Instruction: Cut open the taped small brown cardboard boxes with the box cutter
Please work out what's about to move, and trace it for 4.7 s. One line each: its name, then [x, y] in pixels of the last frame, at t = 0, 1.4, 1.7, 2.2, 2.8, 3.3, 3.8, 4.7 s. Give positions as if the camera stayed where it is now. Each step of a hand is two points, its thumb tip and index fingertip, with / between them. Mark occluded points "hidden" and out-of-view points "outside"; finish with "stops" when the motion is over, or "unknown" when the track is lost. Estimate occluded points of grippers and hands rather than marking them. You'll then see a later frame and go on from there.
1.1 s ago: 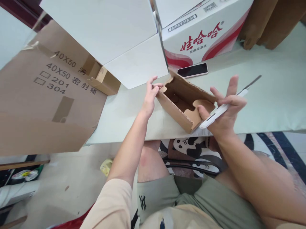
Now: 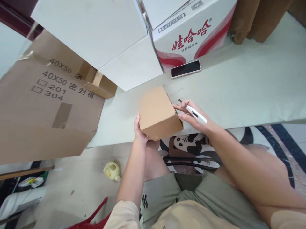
white box cutter: [195, 114] hidden [202, 115] [195, 116] [217, 119] [206, 105] [194, 113] [194, 112]
small brown cardboard box: [159, 113] [173, 103] [170, 102] [170, 101] [171, 102] [168, 100] [164, 101] [157, 99]

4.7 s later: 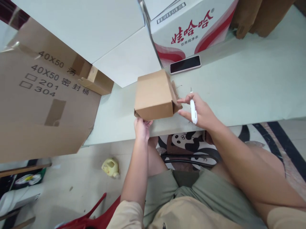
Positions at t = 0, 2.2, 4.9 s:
white box cutter: [193, 109] [200, 104] [228, 94]
small brown cardboard box: [155, 95] [164, 94] [153, 122]
left hand: [144, 113]/[144, 113] [158, 115]/[155, 108] [123, 122]/[130, 121]
right hand: [177, 113]/[185, 102] [186, 103]/[197, 98] [206, 86]/[198, 91]

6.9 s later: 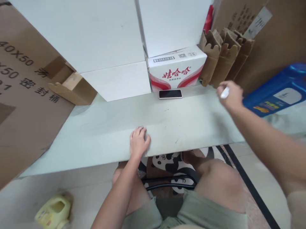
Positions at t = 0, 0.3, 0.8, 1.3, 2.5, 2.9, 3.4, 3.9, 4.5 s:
white box cutter: hidden [176, 131] [175, 133] [175, 132] [175, 153] [178, 155] [183, 141] [188, 139] [189, 140]
small brown cardboard box: [76, 89] [76, 89] [79, 88] [80, 102] [147, 126] [146, 129] [151, 126] [154, 125] [155, 125]
left hand: [147, 135]/[146, 129] [147, 137]/[147, 132] [68, 94]/[71, 87] [81, 110]/[83, 113] [143, 114]/[138, 98] [129, 111]/[127, 103] [130, 118]/[134, 116] [135, 117]/[145, 100] [139, 118]/[148, 103]

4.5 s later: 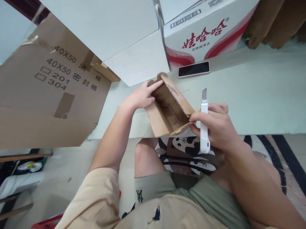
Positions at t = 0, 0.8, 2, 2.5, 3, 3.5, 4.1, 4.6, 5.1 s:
white box cutter: [204, 123] [210, 110] [218, 118] [230, 121] [247, 123] [226, 122] [219, 119] [266, 121] [224, 115]
small brown cardboard box: [168, 107] [178, 102] [183, 105] [189, 107] [206, 131] [206, 130] [204, 130] [199, 125] [177, 112]
left hand: [152, 100]/[161, 83] [156, 81]/[157, 78] [168, 106]/[163, 99] [182, 96]/[179, 83] [203, 118]/[193, 98] [190, 109]/[189, 101] [189, 107]/[189, 101] [178, 105]/[178, 99] [155, 111]/[162, 109]
right hand: [192, 122]/[190, 124] [193, 111]/[202, 104] [198, 113]/[207, 108] [210, 104]/[216, 110] [207, 108]/[206, 104] [200, 110]/[197, 105] [195, 111]/[196, 109] [229, 99]/[223, 99] [203, 109]/[207, 104]

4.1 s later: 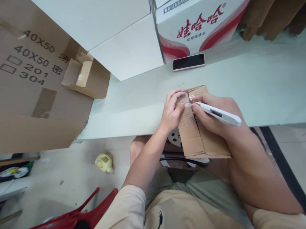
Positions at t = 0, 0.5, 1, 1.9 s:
white box cutter: [216, 113] [266, 114] [221, 109] [209, 107]
small brown cardboard box: [201, 125] [195, 120] [172, 107] [172, 96]
left hand: [185, 102]/[185, 96] [174, 100]/[173, 94] [149, 107]/[157, 105] [160, 118]/[155, 110]
right hand: [192, 105]/[192, 103] [228, 91]/[221, 92] [201, 103]/[204, 97] [189, 108]/[208, 99]

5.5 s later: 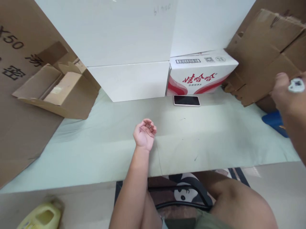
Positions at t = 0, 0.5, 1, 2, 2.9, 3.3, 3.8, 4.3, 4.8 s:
white box cutter: hidden [267, 64] [177, 93] [143, 145] [193, 168] [194, 151] [198, 147] [203, 141] [207, 135]
small brown cardboard box: [62, 92] [62, 92] [62, 92] [124, 128] [160, 141] [158, 138] [162, 131] [163, 131] [165, 131]
left hand: [144, 122]/[148, 122] [138, 122]/[142, 122] [114, 132]/[118, 132] [54, 158]/[59, 154] [114, 140]/[118, 133] [110, 133]/[116, 135] [108, 130]/[117, 131] [118, 135]/[127, 130] [134, 127]/[139, 122]

